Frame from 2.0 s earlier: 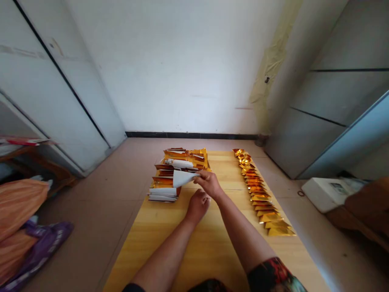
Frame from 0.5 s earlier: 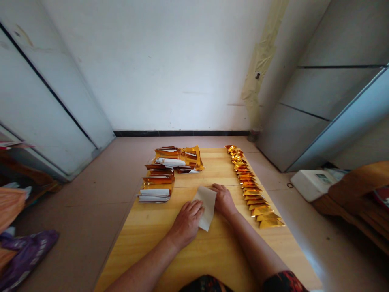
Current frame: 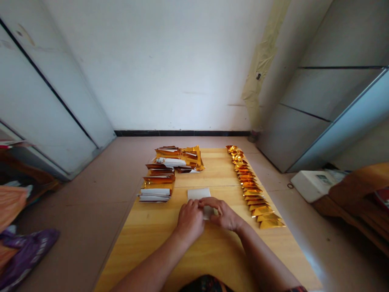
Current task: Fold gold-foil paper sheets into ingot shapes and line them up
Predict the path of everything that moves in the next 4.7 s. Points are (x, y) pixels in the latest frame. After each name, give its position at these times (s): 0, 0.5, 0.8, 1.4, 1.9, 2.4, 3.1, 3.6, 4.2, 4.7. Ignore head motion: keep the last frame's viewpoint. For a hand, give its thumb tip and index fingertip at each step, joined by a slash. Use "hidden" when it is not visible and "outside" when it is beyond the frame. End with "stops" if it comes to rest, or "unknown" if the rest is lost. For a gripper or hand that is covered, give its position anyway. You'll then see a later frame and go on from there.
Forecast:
left hand: (201, 217)/(203, 209) (193, 200)/(194, 188) (192, 198)/(190, 182) (188, 199)/(193, 185) (189, 198)/(190, 186) (189, 198)/(191, 197) (190, 198)/(191, 199) (191, 198)/(192, 195) (197, 199)/(195, 196) (198, 207)/(198, 198)
right hand: (215, 218)/(200, 207) (207, 198)/(203, 198) (204, 193)/(204, 190) (208, 190)/(207, 185) (208, 189)/(206, 188) (208, 190)/(207, 189) (208, 190)/(207, 191) (208, 193)/(207, 191) (209, 193)/(208, 193) (211, 204)/(206, 205)

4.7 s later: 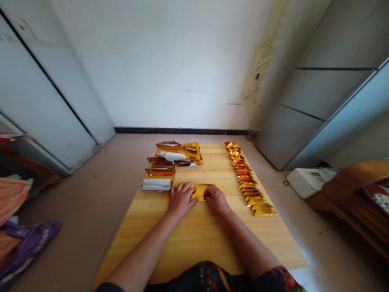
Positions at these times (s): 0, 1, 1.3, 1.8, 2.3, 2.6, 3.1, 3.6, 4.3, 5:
left hand: (197, 198)/(197, 190) (194, 197)/(196, 186) (188, 196)/(196, 186) (196, 199)/(195, 189) (194, 198)/(194, 188) (191, 199)/(194, 188) (195, 197)/(194, 188) (197, 201)/(194, 189) (189, 193)/(189, 196) (190, 188)/(189, 191)
right hand: (209, 196)/(205, 197) (215, 195)/(212, 195) (212, 196)/(209, 198) (209, 198)/(208, 197) (208, 197)/(208, 195) (211, 196)/(207, 195) (207, 197)/(207, 197) (209, 195)/(209, 196) (208, 188)/(206, 188) (208, 186)/(208, 180)

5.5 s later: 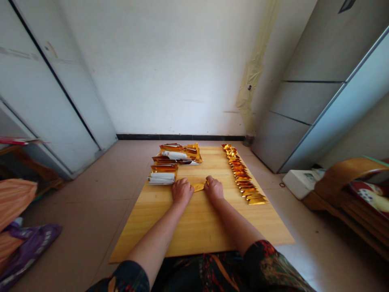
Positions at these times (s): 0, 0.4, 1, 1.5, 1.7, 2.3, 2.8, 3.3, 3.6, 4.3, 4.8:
left hand: (191, 187)/(190, 188) (193, 187)/(195, 185) (195, 190)/(197, 191) (192, 191)/(197, 188) (192, 191)/(197, 187) (189, 192)/(196, 188) (188, 193)/(196, 187) (188, 193)/(196, 189) (189, 194)/(195, 193) stops
right hand: (207, 183)/(206, 180) (206, 184)/(206, 185) (203, 186)/(202, 185) (198, 190)/(202, 188) (195, 191)/(202, 187) (209, 190)/(209, 187) (206, 187)/(205, 180) (208, 188)/(206, 188) (208, 192)/(206, 192) (205, 195)/(202, 192) (202, 194)/(201, 195)

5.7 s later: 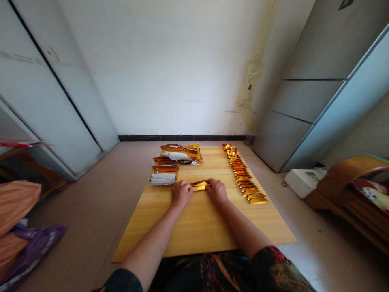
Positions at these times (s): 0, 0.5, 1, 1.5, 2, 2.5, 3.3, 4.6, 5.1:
left hand: (193, 188)/(192, 190) (193, 187)/(190, 190) (192, 188)/(190, 189) (194, 187)/(194, 187) (196, 194)/(199, 193) (196, 196)/(199, 195) (195, 196)/(199, 196) (188, 187)/(191, 187) (192, 192)/(193, 189)
right hand: (207, 187)/(207, 183) (208, 187)/(208, 184) (209, 187)/(209, 185) (210, 187)/(209, 186) (208, 186)/(205, 187) (202, 190)/(206, 186) (219, 186)/(215, 186) (204, 187)/(201, 185) (204, 186)/(200, 184)

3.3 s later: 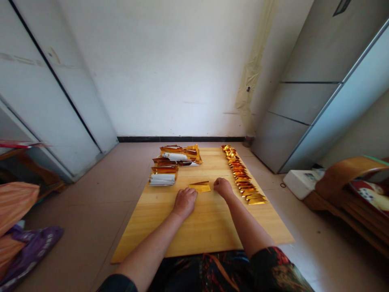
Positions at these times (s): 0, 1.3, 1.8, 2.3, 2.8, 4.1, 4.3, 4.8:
left hand: (194, 196)/(198, 197) (187, 188)/(190, 188) (191, 193)/(192, 190) (190, 193)/(195, 194) (190, 193)/(196, 193) (200, 203)/(204, 197) stops
right hand: (217, 187)/(214, 187) (203, 187)/(200, 186) (203, 187)/(199, 185) (208, 185)/(204, 183) (209, 190)/(205, 186) (207, 201)/(208, 198) (212, 195)/(214, 197) (205, 186)/(203, 178)

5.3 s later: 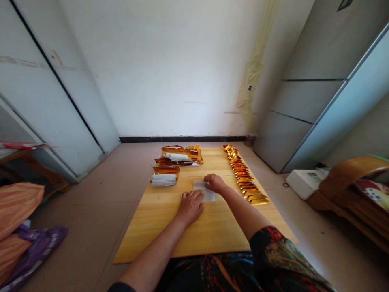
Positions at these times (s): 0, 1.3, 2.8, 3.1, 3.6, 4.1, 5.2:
right hand: (209, 186)/(204, 182) (214, 193)/(212, 193) (212, 192)/(209, 189) (211, 193)/(209, 189) (214, 192)/(212, 188) (205, 185)/(200, 186) (203, 192)/(205, 185)

